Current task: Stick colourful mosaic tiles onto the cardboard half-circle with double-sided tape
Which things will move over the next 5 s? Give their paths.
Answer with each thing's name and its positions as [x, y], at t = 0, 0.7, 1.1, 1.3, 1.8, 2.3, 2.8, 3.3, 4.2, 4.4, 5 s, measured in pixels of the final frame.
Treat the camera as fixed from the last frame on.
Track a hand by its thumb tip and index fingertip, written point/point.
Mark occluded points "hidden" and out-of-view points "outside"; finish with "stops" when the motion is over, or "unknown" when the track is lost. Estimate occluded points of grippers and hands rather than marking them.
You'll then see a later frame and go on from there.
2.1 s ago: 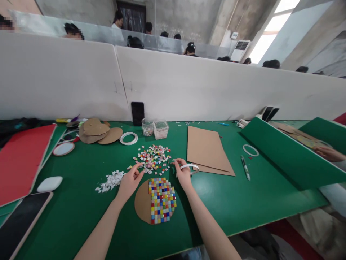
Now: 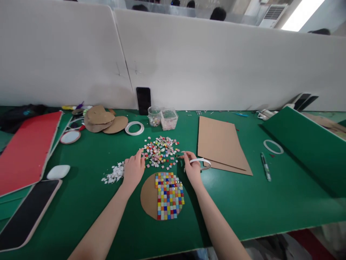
white double-sided tape roll: [201, 163] [201, 163] [201, 163] [201, 163] [200, 164] [200, 164] [199, 163] [197, 158] [197, 158] [191, 160] [153, 157]
left hand: [144, 157]/[143, 150] [141, 155]/[142, 150] [140, 155]/[137, 148] [136, 154]/[135, 150] [135, 154]/[135, 152] [136, 153]/[135, 151] [141, 158]/[140, 151] [141, 159]/[144, 153] [137, 156]/[142, 151] [141, 158]/[145, 152] [145, 160]/[147, 154]
right hand: [186, 155]/[184, 153] [186, 154]/[184, 153] [186, 154]/[184, 154] [186, 154]/[184, 154] [185, 155]/[184, 154] [183, 156]/[183, 154] [182, 157]/[182, 155] [182, 157]/[183, 155] [184, 156]/[183, 154] [179, 159]/[178, 156] [144, 163]/[148, 173]

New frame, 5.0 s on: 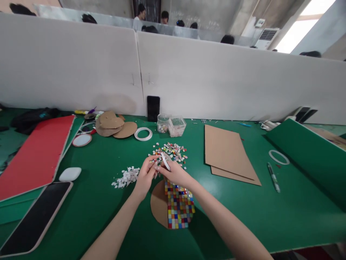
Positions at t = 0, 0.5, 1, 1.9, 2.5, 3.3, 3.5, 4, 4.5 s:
white double-sided tape roll: [165, 161] [162, 160] [162, 160] [164, 160] [161, 164] [177, 157] [180, 155] [179, 156] [177, 157]
left hand: [157, 164]/[158, 159] [155, 165]/[155, 154] [154, 164]/[157, 154] [156, 161]/[159, 166] [160, 170]/[161, 171] [154, 164]/[154, 169] [156, 165]/[156, 161] [161, 173]/[159, 170] [157, 169]/[156, 171]
right hand: [157, 167]/[160, 177] [154, 167]/[156, 175] [155, 167]/[155, 174] [157, 167]/[163, 175] [156, 174]/[163, 179] [171, 164]/[172, 168] [172, 160]/[179, 169] [171, 161]/[180, 168] [170, 162]/[173, 167]

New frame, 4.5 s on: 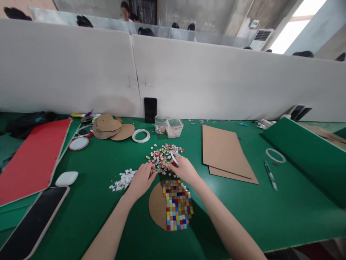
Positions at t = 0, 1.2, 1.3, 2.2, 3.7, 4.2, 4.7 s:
white double-sided tape roll: [175, 158] [163, 168] [162, 168] [167, 159] [212, 182] [195, 193] [193, 200]
small mosaic tile: [154, 168] [153, 172] [152, 172] [154, 165] [162, 170] [170, 178] [170, 182]
left hand: [156, 171]/[154, 173] [159, 168]/[159, 172] [159, 168]/[159, 174] [155, 164]/[156, 173] [162, 171]/[159, 182] [168, 179]/[167, 188] [168, 183]/[168, 191]
right hand: [168, 163]/[171, 168] [154, 175]/[161, 181] [154, 173]/[160, 182] [160, 162]/[164, 172] [210, 162]/[207, 174] [173, 180]/[174, 193] [172, 184]/[171, 194]

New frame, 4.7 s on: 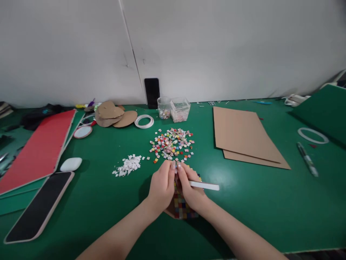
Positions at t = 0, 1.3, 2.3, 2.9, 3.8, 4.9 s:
white double-sided tape roll: [204, 186] [205, 194] [205, 192] [207, 191] [202, 193] [204, 186]
left hand: [173, 166]/[173, 175] [176, 168]/[175, 178] [176, 168]/[174, 178] [181, 167]/[179, 177] [174, 166]/[180, 173] [176, 163]/[177, 173]
right hand: [178, 167]/[177, 179] [179, 168]/[185, 180] [180, 169]/[177, 177] [180, 168]/[178, 174] [178, 175]/[176, 167] [181, 173]/[177, 165]

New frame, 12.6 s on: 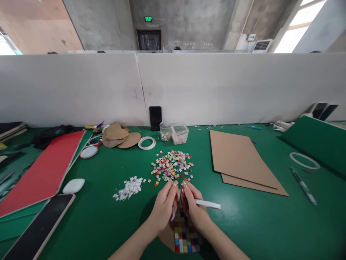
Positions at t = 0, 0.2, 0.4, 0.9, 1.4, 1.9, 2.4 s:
left hand: [177, 186]/[175, 196] [175, 183]/[176, 194] [174, 182]/[176, 189] [173, 181]/[170, 193] [153, 169]/[152, 178] [137, 163]/[133, 178] [138, 166]/[132, 172]
right hand: [184, 186]/[178, 194] [184, 185]/[179, 195] [185, 184]/[182, 195] [186, 180]/[189, 193] [186, 181]/[188, 195] stops

